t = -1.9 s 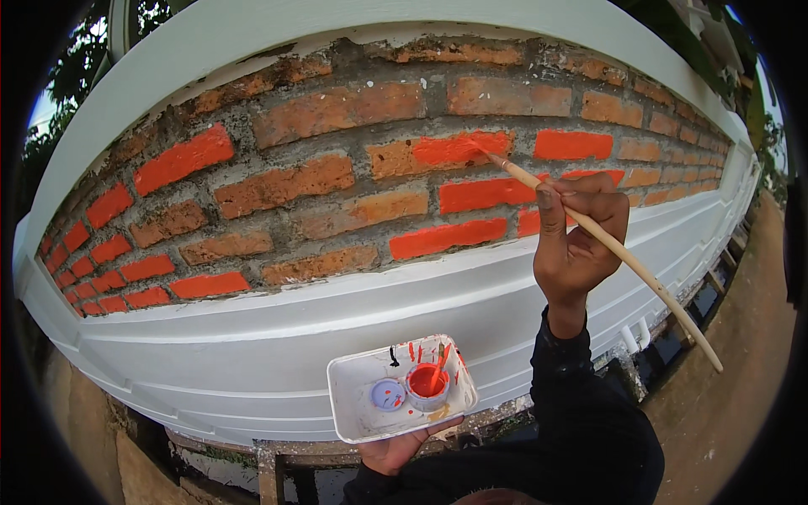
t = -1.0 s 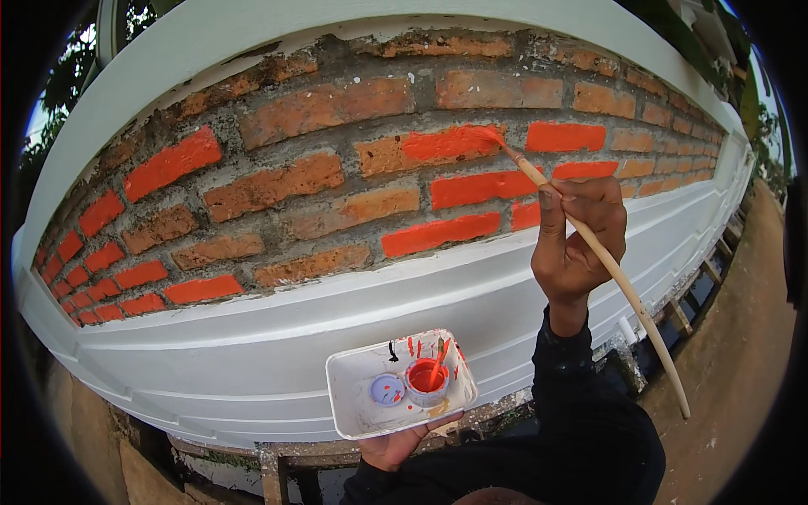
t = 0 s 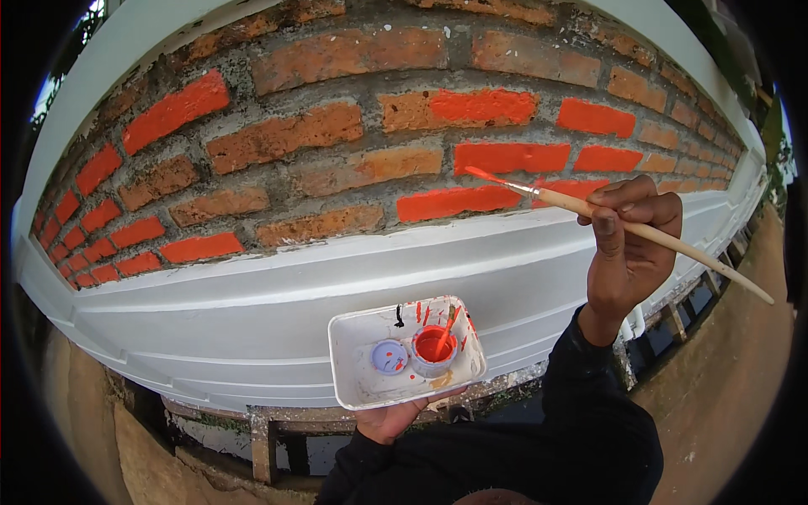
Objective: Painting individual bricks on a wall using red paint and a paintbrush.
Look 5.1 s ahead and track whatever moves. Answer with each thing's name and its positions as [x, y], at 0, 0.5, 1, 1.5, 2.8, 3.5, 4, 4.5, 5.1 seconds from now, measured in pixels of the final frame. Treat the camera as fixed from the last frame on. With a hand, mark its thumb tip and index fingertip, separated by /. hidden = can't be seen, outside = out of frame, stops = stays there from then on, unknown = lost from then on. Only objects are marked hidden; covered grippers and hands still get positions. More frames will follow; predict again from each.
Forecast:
long wooden-handled paintbrush: [629, 226] [553, 284] [555, 272] [558, 272] [573, 167] [584, 67] [575, 65] [566, 48] [559, 18]
white plastic tray with red paint can and lid: [405, 352] [416, 362] [401, 351] [386, 317] [398, 279] hidden hidden [391, 349] [401, 311]
left hand: [354, 358]/[412, 332] [382, 370]/[405, 353] [353, 360]/[400, 338] [320, 331]/[398, 293] [313, 298]/[406, 251] unknown
right hand: [589, 209]/[623, 210] [470, 349]/[485, 328] [518, 303]/[554, 269] [542, 287]/[578, 268] [553, 146]/[577, 156] [522, 73]/[561, 53] [475, 79]/[506, 62] [457, 82]/[485, 65] [431, 84]/[453, 68]

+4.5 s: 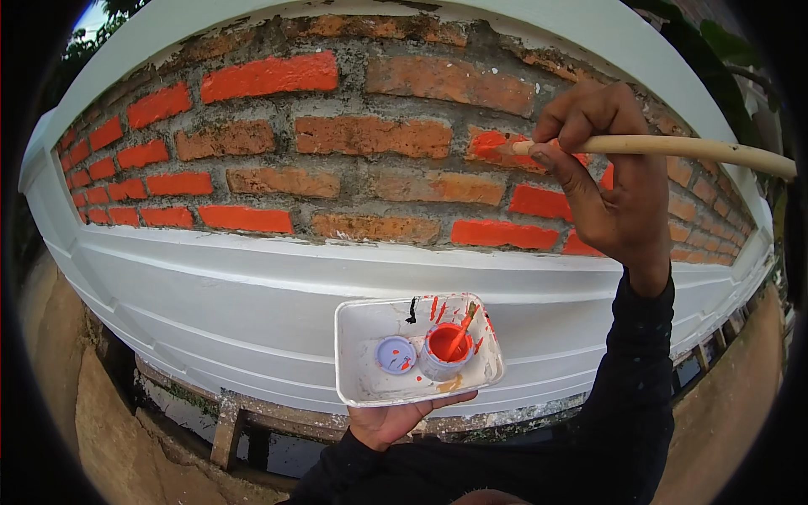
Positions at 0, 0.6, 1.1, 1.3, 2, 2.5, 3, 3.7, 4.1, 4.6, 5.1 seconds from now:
long wooden-handled paintbrush: [634, 145] [637, 124] [645, 133] [645, 151] [633, 274] [653, 292] [640, 305] [606, 308] [638, 303] [659, 282] [671, 248]
white plastic tray with red paint can and lid: [418, 350] [438, 316] [463, 290] [468, 291] [487, 277] hidden hidden [500, 289] [499, 295] [521, 298] [519, 301]
left hand: [357, 337]/[429, 318] [362, 307]/[447, 287] [374, 279]/[471, 263] [379, 280]/[476, 266] [396, 268]/[494, 252] unknown
right hand: [548, 144]/[577, 142] [530, 140]/[557, 138] [533, 147]/[565, 144] [543, 153]/[569, 155] [549, 207]/[567, 210] [569, 232]/[583, 226] [571, 228]/[585, 224] [554, 243]/[573, 243] [580, 235]/[593, 234] [601, 219]/[612, 223] [578, 197]/[603, 209]

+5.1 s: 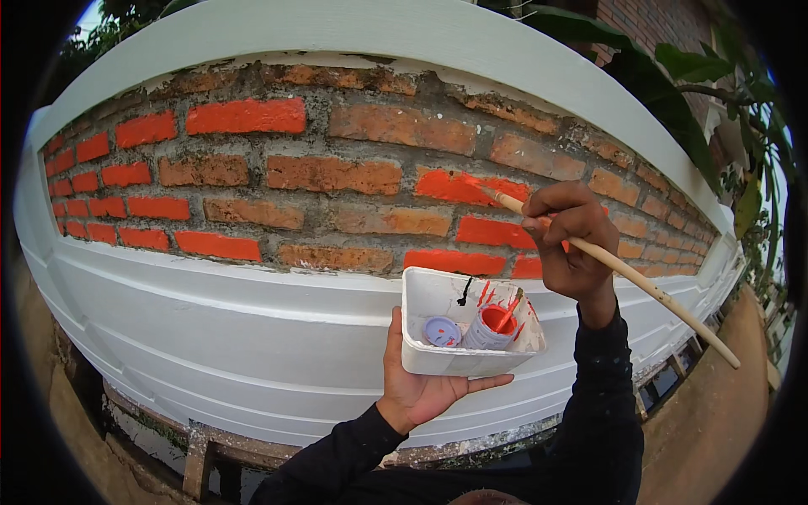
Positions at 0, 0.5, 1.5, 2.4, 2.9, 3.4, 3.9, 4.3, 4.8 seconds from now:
long wooden-handled paintbrush: [609, 260] [628, 233] [616, 192] [597, 246] [571, 247] [633, 244] [626, 254] [634, 232] [632, 238]
white plastic tray with red paint can and lid: [471, 323] [461, 322] [446, 311] [444, 312] hidden hidden hidden [452, 320] [455, 324]
left hand: [395, 307]/[477, 302] [383, 308]/[466, 302] [365, 300]/[452, 288] [362, 302]/[451, 291] unknown
right hand: [517, 223]/[538, 231] [545, 205]/[563, 211] [527, 191]/[555, 189] [488, 212]/[511, 218] [477, 215]/[496, 223] [548, 222]/[561, 228] [545, 221]/[559, 227] [558, 208]/[576, 211] [562, 214]/[581, 218]

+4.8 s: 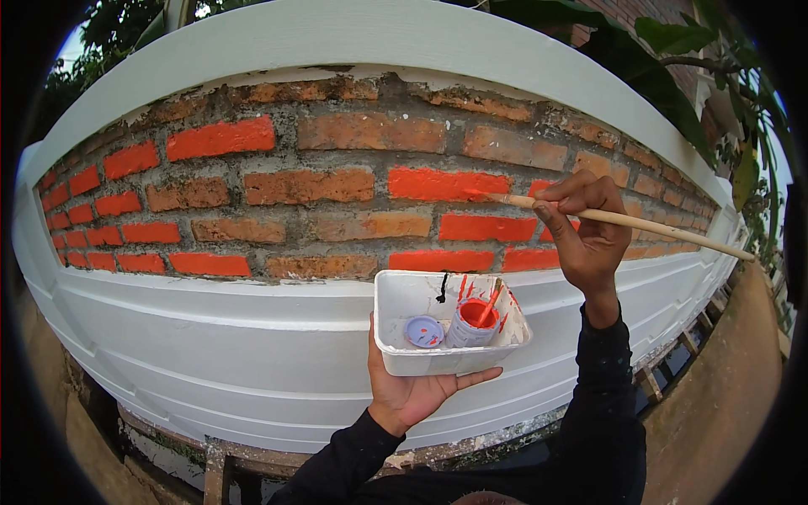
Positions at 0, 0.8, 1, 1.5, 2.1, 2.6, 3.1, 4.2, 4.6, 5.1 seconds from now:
long wooden-handled paintbrush: [619, 220] [631, 242] [629, 239] [624, 240] [630, 233] [603, 258] [589, 254] [596, 254] [618, 240] [613, 237]
white plastic tray with red paint can and lid: [445, 323] [450, 329] [447, 329] hidden hidden [438, 338] [436, 345] [442, 317] stops
right hand: [541, 201]/[562, 203] [545, 209]/[563, 215] [543, 208]/[561, 214] [552, 214]/[569, 221] [550, 211]/[568, 217] [554, 267]/[587, 254] [499, 336]/[520, 312] [592, 247]/[610, 240] [613, 236]/[633, 225] [597, 238]/[627, 221]

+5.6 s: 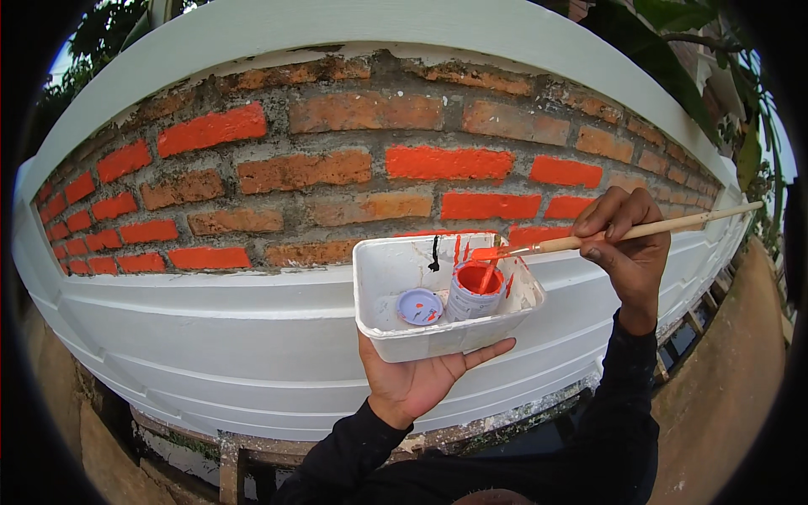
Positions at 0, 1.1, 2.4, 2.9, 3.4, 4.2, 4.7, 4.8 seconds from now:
long wooden-handled paintbrush: [619, 234] [629, 159] [635, 186] [642, 181] [640, 174] [646, 178] [643, 197] [636, 204]
white plastic tray with red paint can and lid: [446, 297] [469, 259] hidden hidden hidden [461, 302] stops
left hand: [364, 295]/[455, 271] [380, 258]/[472, 233] unknown
right hand: [577, 249]/[611, 232] [592, 145]/[611, 144] [581, 146]/[602, 154] [571, 139]/[592, 146] [555, 128]/[575, 139] [545, 127]/[568, 140] [553, 138]/[573, 155] [546, 145]/[568, 160]

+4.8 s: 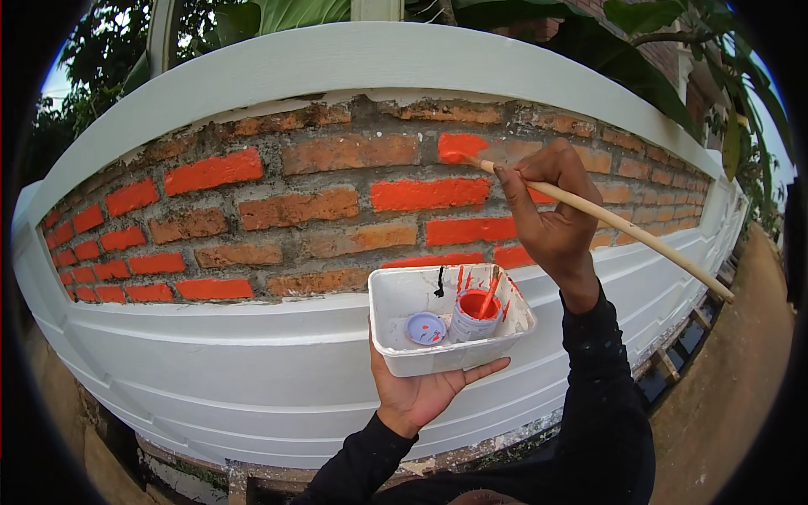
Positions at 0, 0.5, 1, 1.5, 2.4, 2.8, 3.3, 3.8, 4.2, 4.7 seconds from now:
long wooden-handled paintbrush: [603, 215] [605, 222] [602, 182] [627, 185] [652, 192] [632, 192] [626, 193] [636, 189] [613, 183] [620, 218]
white plastic tray with red paint can and lid: [449, 319] [453, 317] [487, 302] hidden hidden hidden hidden hidden hidden hidden
left hand: [375, 314]/[452, 291] [380, 312]/[456, 290] [409, 293]/[493, 276] unknown
right hand: [514, 170]/[536, 182] [518, 175]/[540, 187] [564, 177]/[581, 176] [576, 173]/[591, 173] [582, 167]/[594, 175] [548, 165]/[563, 173] [550, 162]/[565, 171] [554, 160]/[569, 165] [533, 156]/[550, 163] [543, 179]/[558, 191]

